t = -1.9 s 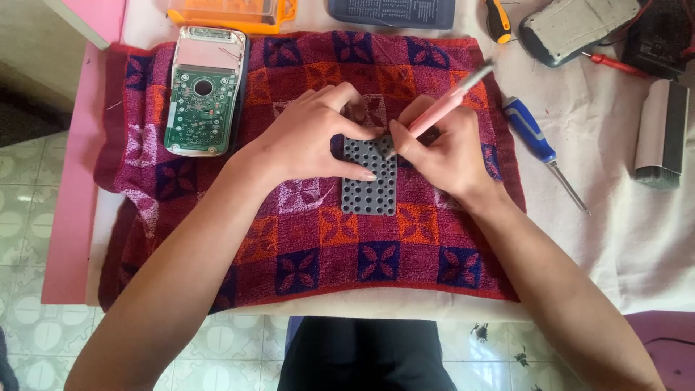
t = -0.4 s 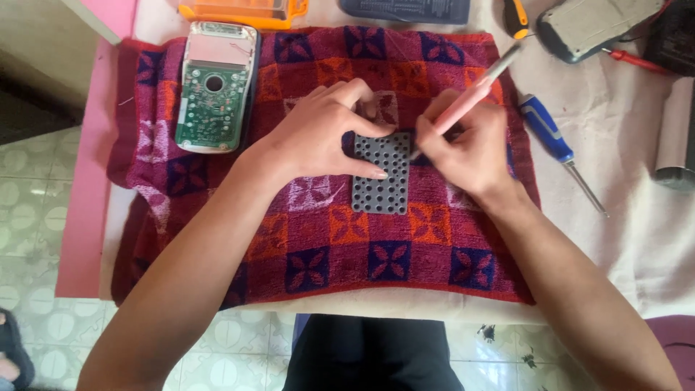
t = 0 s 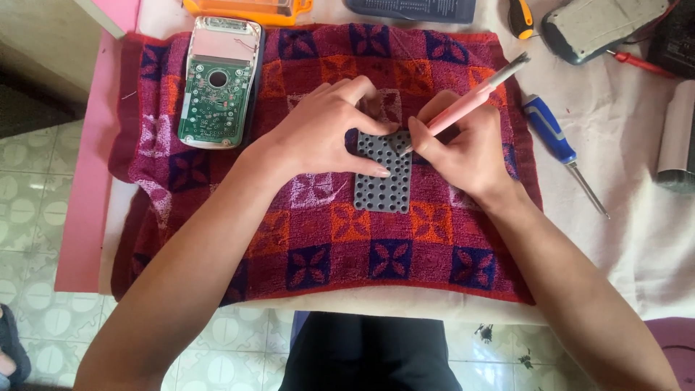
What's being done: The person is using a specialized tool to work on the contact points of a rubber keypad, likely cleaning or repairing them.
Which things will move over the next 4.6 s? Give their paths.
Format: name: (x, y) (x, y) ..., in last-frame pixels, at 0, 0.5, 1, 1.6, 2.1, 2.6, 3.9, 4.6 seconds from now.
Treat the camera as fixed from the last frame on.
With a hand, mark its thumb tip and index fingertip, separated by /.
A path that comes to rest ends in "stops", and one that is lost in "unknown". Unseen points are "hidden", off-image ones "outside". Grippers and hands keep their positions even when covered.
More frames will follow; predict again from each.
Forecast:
left hand: (384, 183)/(382, 137) (385, 182)/(385, 137) (385, 181)/(385, 137) (371, 148)/(371, 128) (362, 133)/(364, 129) stops
right hand: (405, 119)/(415, 131) (409, 117)/(418, 126) (405, 124)/(414, 134) (409, 113)/(412, 123) (396, 122)/(403, 128) (395, 125)/(402, 132) (393, 127)/(398, 133) (397, 122)/(401, 130)

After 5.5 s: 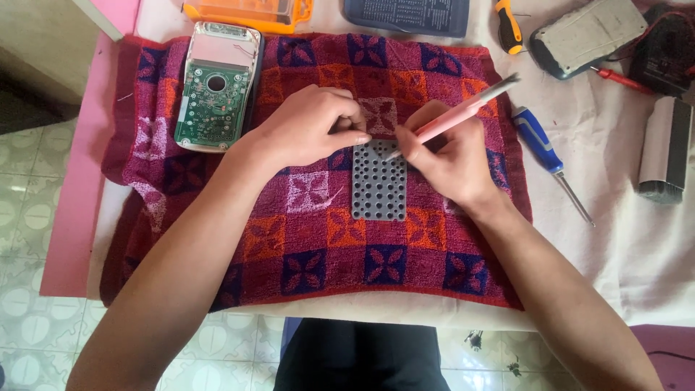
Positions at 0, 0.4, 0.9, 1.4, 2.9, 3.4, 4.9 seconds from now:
right hand: (390, 129)/(398, 134) (389, 129)/(397, 135) (388, 134)/(397, 137) (393, 129)/(401, 137) (379, 136)/(384, 142) (382, 132)/(389, 135) (385, 135)/(393, 136)

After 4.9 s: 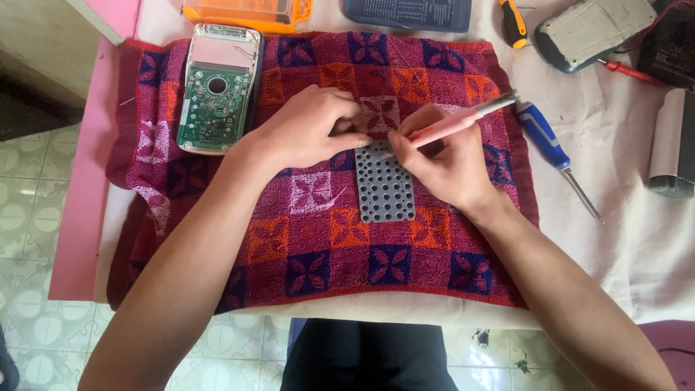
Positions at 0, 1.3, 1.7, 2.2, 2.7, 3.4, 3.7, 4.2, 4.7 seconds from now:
pink mechanical pencil: (450, 126) (454, 121) (451, 116) (444, 115) (445, 113) (439, 115) (441, 113) (442, 112) (437, 116)
gray rubber keypad: (384, 180) (384, 177) (384, 177) (384, 175) (382, 169) stops
left hand: (363, 144)/(357, 142) (369, 137)/(367, 131) (364, 137)/(367, 131) (369, 132)/(375, 128) (368, 126)/(376, 124) (369, 124)/(377, 115) (368, 124)/(375, 116) (367, 126)/(373, 121) (370, 126)/(373, 124)

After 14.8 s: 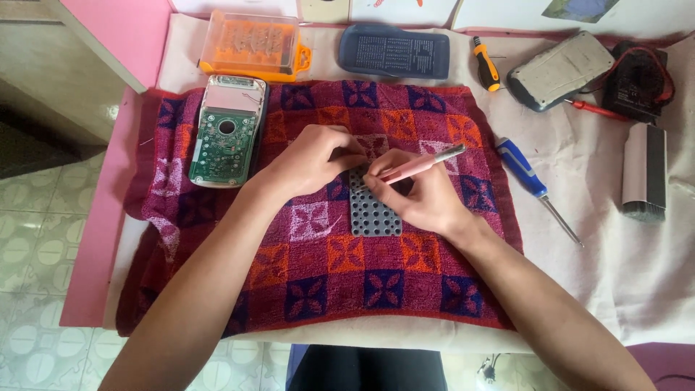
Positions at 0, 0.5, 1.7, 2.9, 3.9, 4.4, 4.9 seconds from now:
pink mechanical pencil: (414, 166) (414, 165) (415, 163) (417, 157) (423, 159) stops
right hand: (367, 184)/(369, 181) (370, 180)/(370, 177) (367, 179)/(369, 177) (368, 171)/(373, 171) (372, 173)/(373, 172) (374, 168)/(378, 166) (374, 168)/(378, 166)

